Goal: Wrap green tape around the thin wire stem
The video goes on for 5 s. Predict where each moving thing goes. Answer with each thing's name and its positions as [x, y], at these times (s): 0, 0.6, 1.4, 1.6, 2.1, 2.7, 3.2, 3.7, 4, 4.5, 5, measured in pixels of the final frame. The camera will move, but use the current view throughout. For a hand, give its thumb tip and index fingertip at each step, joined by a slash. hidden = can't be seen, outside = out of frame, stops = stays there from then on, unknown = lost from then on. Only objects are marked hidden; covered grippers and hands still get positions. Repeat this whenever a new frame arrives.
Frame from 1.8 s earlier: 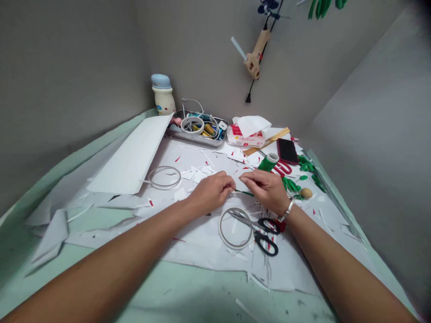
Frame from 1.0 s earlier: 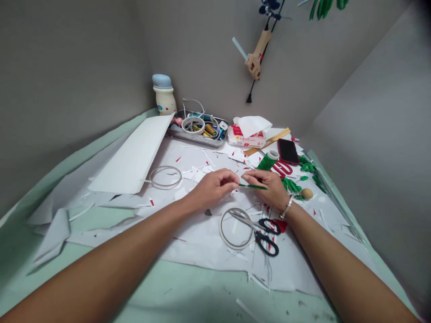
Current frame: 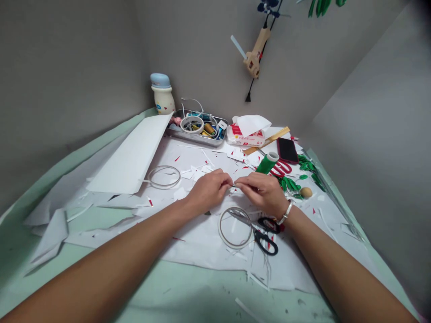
green-wrapped thin wire stem: [235, 185] [234, 185] [247, 190] [240, 168] [245, 175] [243, 170] [247, 178] [248, 195] [237, 172] [244, 174] [248, 188]
left hand: [228, 186]/[232, 188] [228, 186]/[231, 188] [236, 189]/[238, 191] [229, 174]/[229, 174] [235, 179]/[235, 179] [233, 177]/[233, 177] [236, 182]/[237, 182] [236, 193]/[239, 194] [226, 176]/[227, 176] [233, 178]/[233, 178] [236, 187]/[239, 188]
right hand: [240, 187]/[234, 188] [239, 188]/[233, 188] [247, 175]/[243, 177] [236, 191]/[232, 194] [241, 183]/[236, 185] [239, 187]/[234, 188] [244, 178]/[240, 180] [245, 178]/[241, 180] [235, 193]/[230, 195] [239, 188]/[234, 190] [245, 178]/[242, 180]

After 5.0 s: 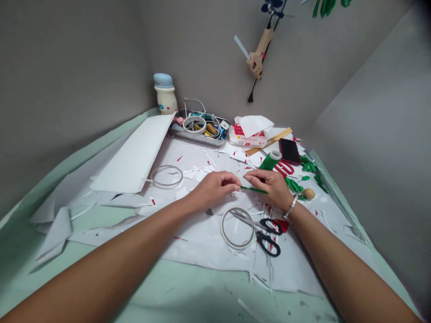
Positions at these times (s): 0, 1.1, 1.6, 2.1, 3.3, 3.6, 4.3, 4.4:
green-wrapped thin wire stem: [251, 188] [248, 196] [238, 186] [240, 176] [247, 191] [249, 192] [243, 173] [240, 171]
left hand: [238, 187]/[241, 189] [236, 193]/[240, 194] [231, 187]/[234, 189] [229, 178]/[231, 179] [234, 190]/[239, 191] [237, 190]/[241, 189] [232, 178]/[233, 177] [229, 177]/[230, 177]
right hand: [248, 178]/[244, 181] [249, 178]/[244, 179] [242, 186]/[237, 186] [237, 192]/[231, 193] [248, 176]/[245, 180] [248, 176]/[246, 181] [240, 186]/[235, 188] [238, 190]/[233, 191]

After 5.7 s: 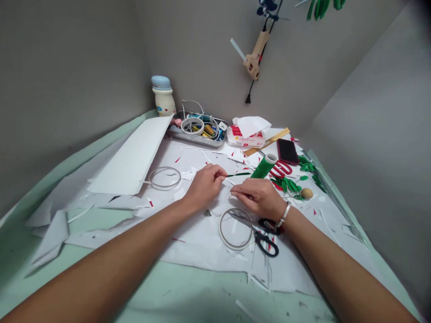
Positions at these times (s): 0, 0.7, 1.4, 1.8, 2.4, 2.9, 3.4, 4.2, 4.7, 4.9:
green-wrapped thin wire stem: [236, 175] [234, 182] [244, 194] [237, 175] [238, 176] [243, 172] [251, 190] [241, 171] [250, 196] [248, 180]
left hand: [223, 178]/[227, 179] [225, 182]/[230, 184] [230, 191]/[236, 193] [225, 178]/[227, 179] [225, 179]/[228, 179] [233, 179]/[233, 178] [236, 189]/[240, 190] [230, 177]/[231, 176] [235, 191]/[240, 193] [236, 183]/[237, 183]
right hand: [235, 195]/[231, 196] [239, 189]/[234, 189] [245, 182]/[239, 182] [236, 193]/[231, 194] [235, 195]/[230, 196] [237, 190]/[232, 193] [244, 179]/[240, 182] [236, 191]/[231, 193] [245, 177]/[242, 180] [241, 184]/[236, 185]

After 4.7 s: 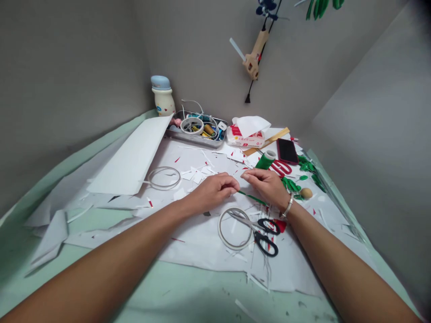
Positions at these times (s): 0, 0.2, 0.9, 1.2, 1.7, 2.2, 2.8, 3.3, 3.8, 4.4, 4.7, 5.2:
green-wrapped thin wire stem: [249, 196] [248, 180] [249, 181] [233, 184] [238, 170] [249, 183] [250, 197] [233, 183] [240, 173] [242, 171] [233, 184] [241, 172]
left hand: [234, 191]/[240, 193] [236, 183]/[237, 183] [234, 183]/[237, 183] [225, 184]/[230, 185] [227, 177]/[227, 176] [235, 186]/[237, 187] [234, 192]/[239, 194] [225, 184]/[229, 185] [228, 178]/[229, 177] [231, 177]/[231, 177] [225, 185]/[230, 186] [228, 177]/[229, 177]
right hand: [245, 177]/[241, 179] [240, 183]/[236, 185] [242, 183]/[237, 185] [240, 188]/[234, 188] [235, 195]/[229, 196] [243, 180]/[240, 182] [246, 177]/[243, 180] [239, 188]/[235, 188] [234, 196]/[229, 197] [237, 188]/[232, 189] [238, 188]/[234, 187] [233, 195]/[228, 196]

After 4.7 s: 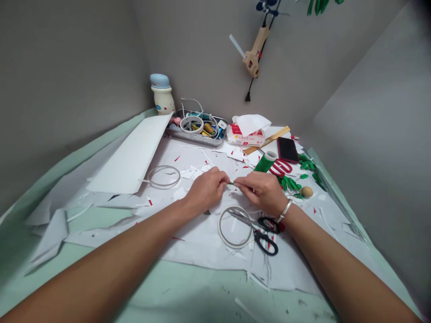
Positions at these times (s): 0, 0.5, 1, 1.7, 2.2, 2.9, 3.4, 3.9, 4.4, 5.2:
green-wrapped thin wire stem: [233, 183] [241, 171] [250, 180] [249, 179] [246, 195] [244, 192] [236, 175] [242, 169] [249, 190] [232, 180]
left hand: [225, 183]/[230, 185] [228, 176]/[229, 176] [234, 183]/[237, 183] [234, 181]/[236, 182] [230, 189]/[236, 191] [230, 187]/[236, 189] [222, 177]/[226, 178] [230, 175]/[232, 174] [233, 187]/[237, 188] [223, 179]/[227, 181]
right hand: [238, 186]/[234, 186] [233, 194]/[228, 194] [242, 181]/[237, 183] [241, 181]/[237, 182] [244, 179]/[239, 179] [245, 178]/[240, 178] [235, 192]/[230, 191] [237, 187]/[232, 188] [245, 177]/[240, 180] [240, 183]/[235, 185]

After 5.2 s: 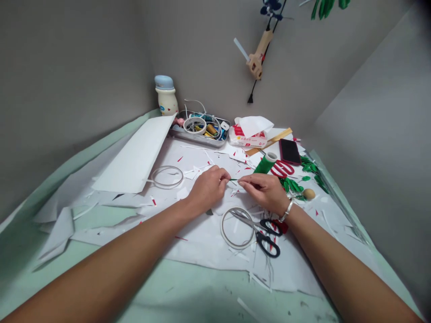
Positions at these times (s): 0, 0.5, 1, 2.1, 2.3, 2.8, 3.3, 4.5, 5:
green-wrapped thin wire stem: [235, 180] [236, 164] [230, 158] [251, 159] [246, 159] [242, 169] [237, 171] [244, 196] [254, 201]
left hand: [226, 180]/[230, 182] [226, 174]/[226, 174] [225, 171]/[223, 168] [245, 174]/[242, 170] [239, 173]/[237, 170] [228, 177]/[232, 175] [223, 177]/[229, 175] [232, 192]/[237, 197] [239, 200]/[239, 203]
right hand: [242, 184]/[238, 185] [234, 190]/[228, 190] [235, 182]/[230, 183] [239, 184]/[233, 184] [237, 184]/[231, 185] [233, 197]/[227, 196] [235, 198]/[230, 197] [247, 186]/[240, 187] [246, 183]/[242, 186]

